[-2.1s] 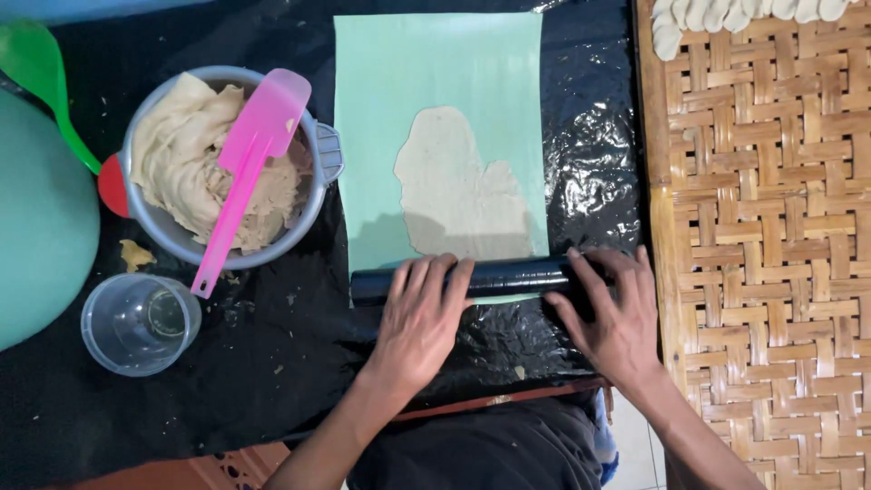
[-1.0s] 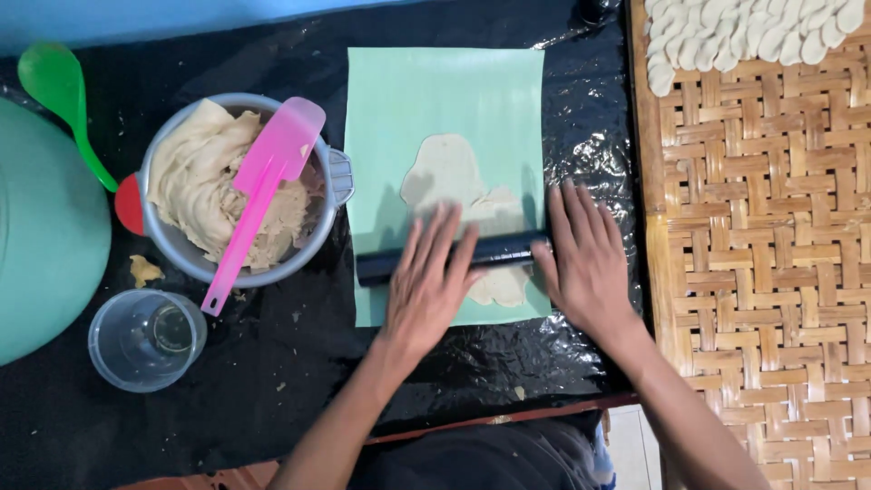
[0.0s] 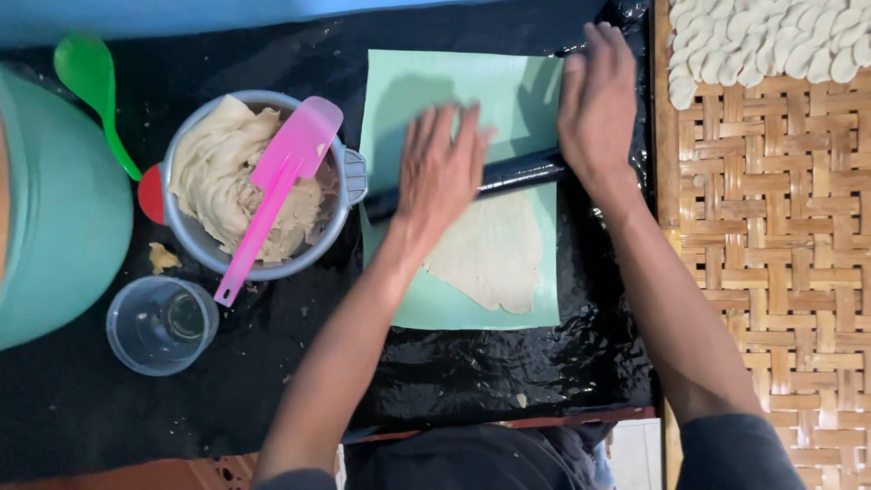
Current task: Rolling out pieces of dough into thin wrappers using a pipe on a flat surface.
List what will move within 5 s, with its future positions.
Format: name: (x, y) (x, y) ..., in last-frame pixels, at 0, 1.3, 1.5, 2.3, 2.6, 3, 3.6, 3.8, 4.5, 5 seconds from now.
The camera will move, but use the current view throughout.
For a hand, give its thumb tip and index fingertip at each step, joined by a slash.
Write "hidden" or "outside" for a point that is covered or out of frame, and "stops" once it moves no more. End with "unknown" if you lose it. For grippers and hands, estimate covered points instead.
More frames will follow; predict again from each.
black rolling pipe: (479, 181) (474, 288) (472, 272) (476, 268) (478, 220) (474, 293) (414, 212) (390, 221) stops
light green plastic mat: (461, 191) (461, 191) (461, 191) (461, 191) (461, 191) (461, 191) (458, 174) (490, 190) (533, 201) (533, 201)
flattened dough sheet: (478, 229) (460, 200) (458, 188) (461, 202) (468, 203) (464, 204) (478, 212) (511, 223) (549, 231) (549, 231)
pink spatula: (280, 184) (280, 184) (280, 184) (280, 184) (280, 184) (280, 184) (280, 184) (280, 184) (279, 187) (223, 224)
left hand: (490, 134)/(474, 106) (472, 309)/(470, 258) (480, 272)/(460, 213) (486, 263)/(451, 206) (480, 159)/(445, 104) (465, 313)/(449, 263) (411, 291)/(380, 264) (391, 293)/(359, 271) (291, 248)/(253, 220) (196, 253)/(172, 232)
right hand: (574, 62)/(592, 29) (548, 271)/(562, 230) (535, 237)/(547, 194) (538, 238)/(557, 189) (540, 139)/(570, 97) (548, 309)/(572, 262) (558, 297)/(540, 281) (600, 310)/(587, 289) (556, 306)/(565, 280) (371, 210)/(392, 156)

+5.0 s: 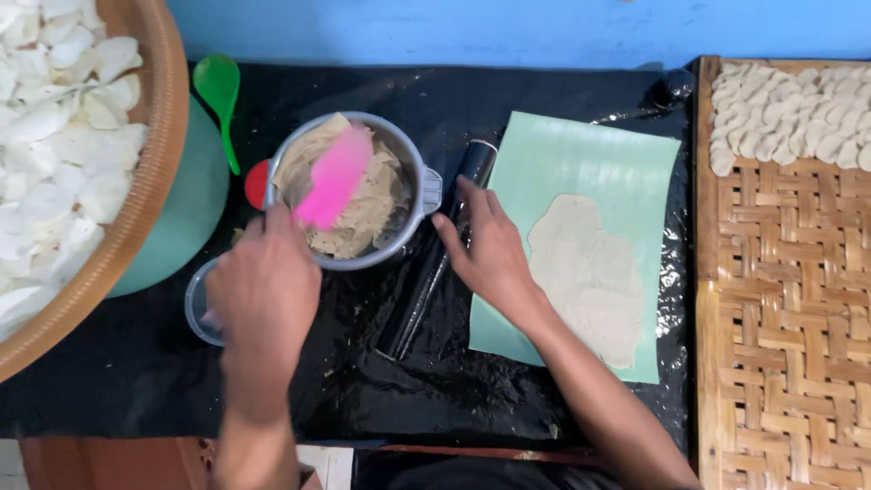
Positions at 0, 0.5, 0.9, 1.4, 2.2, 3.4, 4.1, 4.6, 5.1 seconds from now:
pink spatula: (310, 215) (298, 216) (317, 211) (343, 213) (459, 299) (486, 343) (501, 319) (457, 299) (354, 192)
small dough lump: hidden hidden hidden hidden (506, 250) (532, 274) (528, 281) stops
left hand: (294, 228)/(278, 209) (300, 209)/(295, 216) (332, 207)/(319, 204) (352, 197)/(346, 198) (442, 327)/(444, 301) (469, 399)/(479, 326) (489, 365)/(503, 295) (463, 321)/(449, 274) (394, 243)/(372, 230)
right hand: (438, 220)/(462, 179) (406, 195)/(435, 159) (406, 197)/(429, 159) (406, 197)/(433, 160) (528, 364)/(525, 346) (546, 345)/(543, 329) (546, 351)/(543, 334) (546, 355)/(543, 338) (553, 370)/(545, 352)

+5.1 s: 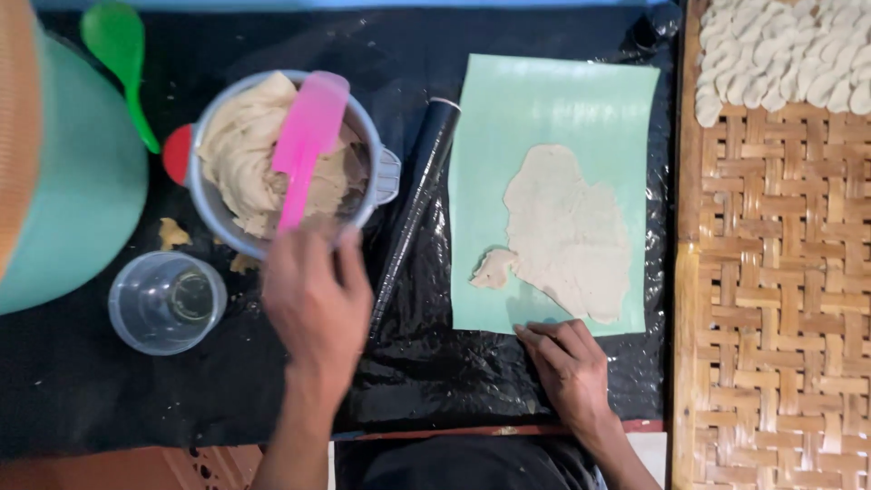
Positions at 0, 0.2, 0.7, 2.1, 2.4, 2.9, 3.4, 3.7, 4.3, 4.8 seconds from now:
black rolling pipe: (408, 222) (410, 215) (496, 272) (508, 265) (519, 281) (523, 268) (533, 307) (544, 278) (544, 240) (544, 239)
small dough lump: (494, 268) (494, 268) hidden (500, 241) (506, 239) (505, 244) (504, 256) (506, 249) hidden hidden
left hand: (348, 232)/(320, 219) (407, 260)/(375, 227) (454, 292)/(466, 251) (482, 287)/(474, 240) (502, 303)/(493, 251) (509, 265)/(477, 204) (479, 328)/(474, 281) (493, 303)/(489, 262) (507, 207)/(486, 152) (508, 261)/(493, 214)
right hand: (528, 345)/(520, 328) (529, 346)/(521, 329) (568, 306)/(570, 287) (549, 220)/(561, 184) (550, 246)/(564, 197) (549, 213)/(578, 163) (554, 327)/(578, 278) (561, 297)/(583, 248) (554, 181)/(568, 137) (581, 168)/(600, 136)

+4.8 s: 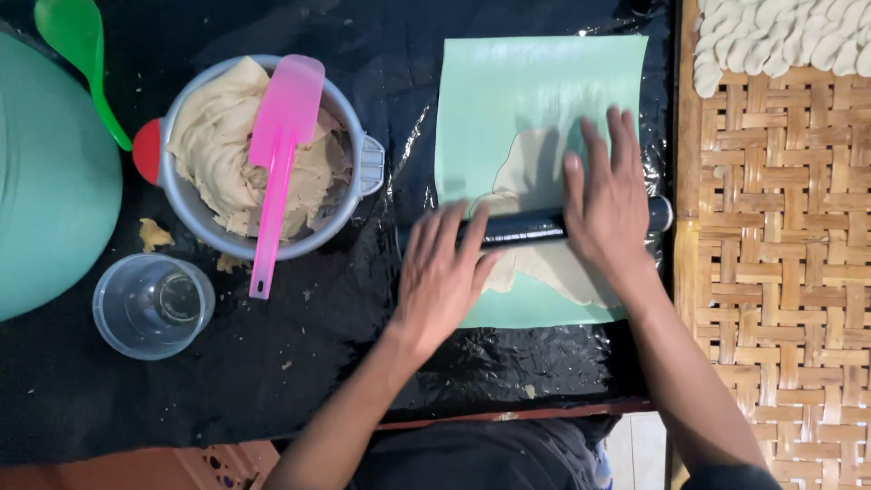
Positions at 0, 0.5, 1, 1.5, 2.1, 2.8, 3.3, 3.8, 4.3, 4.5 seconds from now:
black rolling pipe: (535, 227) (539, 253) (544, 199) (530, 239) (534, 170) (525, 195) (517, 243) (513, 176) (500, 166) (500, 217)
flattened dough sheet: (548, 222) (544, 222) (554, 223) (538, 226) (547, 229) (548, 269) (543, 261) (551, 257) (550, 267) (545, 266)
left hand: (499, 255)/(481, 206) (483, 280)/(481, 229) (507, 167)/(471, 107) (504, 257)/(466, 196) (504, 118)/(465, 67) (482, 246)/(473, 196) (496, 272)/(479, 220) (499, 145)/(456, 89) (491, 206)/(480, 158) (491, 244)/(484, 200)
right hand: (572, 154)/(592, 118) (555, 251)/(572, 206) (547, 142)/(565, 88) (535, 227)/(559, 171) (523, 79)/(544, 31) (564, 137)/(560, 108) (547, 230)/(553, 175) (533, 85)/(551, 28) (610, 62)/(588, 51) (575, 190)/(580, 158)

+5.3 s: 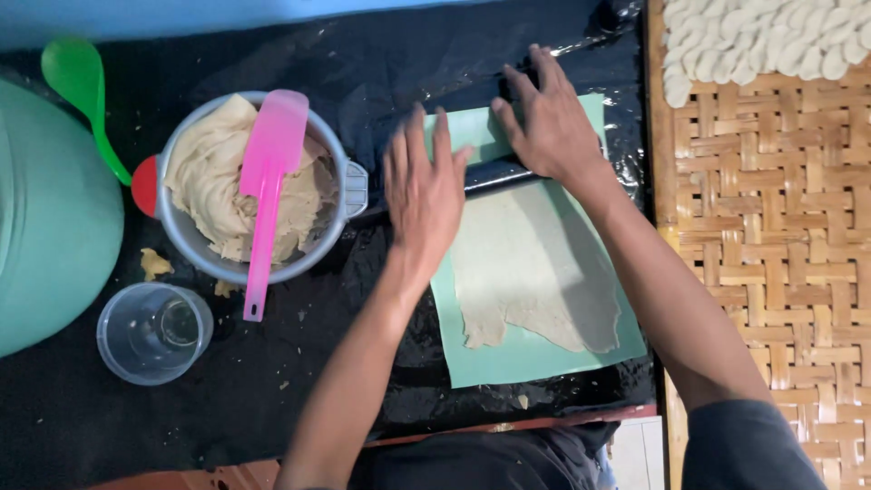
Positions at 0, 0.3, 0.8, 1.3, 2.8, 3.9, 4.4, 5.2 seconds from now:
black rolling pipe: (479, 177) (488, 182) (391, 212) (367, 222) stops
light green plastic mat: (525, 240) (525, 240) (526, 233) (511, 194) (489, 218) (489, 218) (490, 213) (478, 234)
flattened dough sheet: (531, 265) (537, 272) (530, 260) (502, 226) (484, 241) (484, 241) (489, 243) (478, 258)
pink spatula: (269, 188) (269, 188) (269, 188) (269, 188) (242, 241) (282, 254) (420, 274) (532, 294)
small dough lump: hidden hidden hidden hidden hidden (331, 162) (458, 201) (567, 233)
left hand: (469, 146)/(434, 107) (483, 209)/(468, 161) (404, 230)/(366, 217) (365, 268)/(346, 242) (229, 238)/(235, 241) (273, 234)/(269, 250) (402, 300)/(401, 289) (511, 351)/(520, 286)
right hand: (498, 103)/(512, 66) (594, 62)/(573, 51) (587, 111)/(603, 111) (604, 90)/(616, 71) (336, 175)/(347, 120) (379, 166)/(385, 133) (568, 122)/(592, 68) (558, 141)/(588, 101)

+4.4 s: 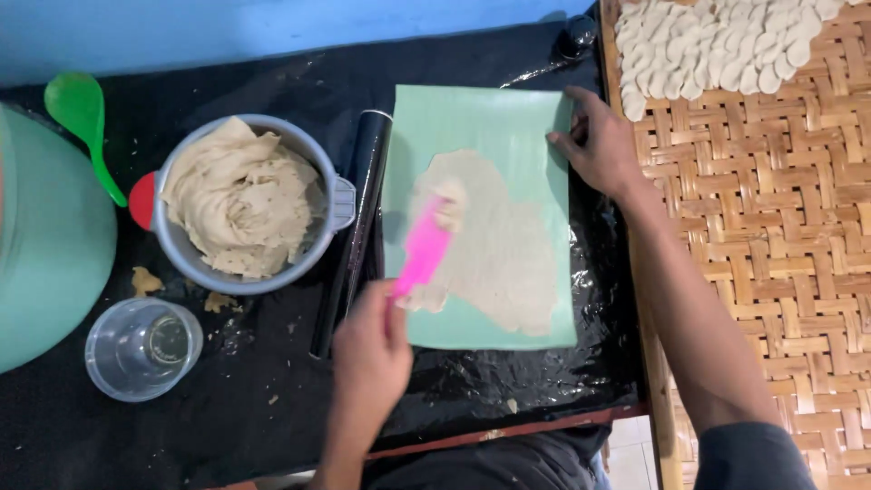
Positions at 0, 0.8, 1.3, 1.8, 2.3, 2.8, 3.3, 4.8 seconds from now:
black rolling pipe: (351, 231) (351, 231) (351, 231) (351, 231) (351, 231) (351, 231) (351, 231) (433, 247)
flattened dough sheet: (479, 245) (469, 260) stops
pink spatula: (412, 272) (523, 292) (523, 311) (560, 319) (542, 316) (547, 340) (455, 270) (249, 194)
small dough lump: (448, 204) (553, 235) (543, 251) (542, 253) (532, 254) stops
left hand: (395, 297)/(395, 288) (504, 351)/(510, 286) (510, 385)/(509, 315) (566, 365)/(551, 315) (546, 361)/(539, 355) (535, 379)/(541, 390) (445, 335)/(440, 296) (407, 318)/(376, 277)
right hand: (550, 133)/(569, 84) (542, 151)/(567, 114) (540, 153)/(564, 118) (538, 157)/(561, 121) (539, 160)/(562, 124) (542, 162)/(564, 127) (538, 159)/(561, 123) (512, 156)/(537, 128)

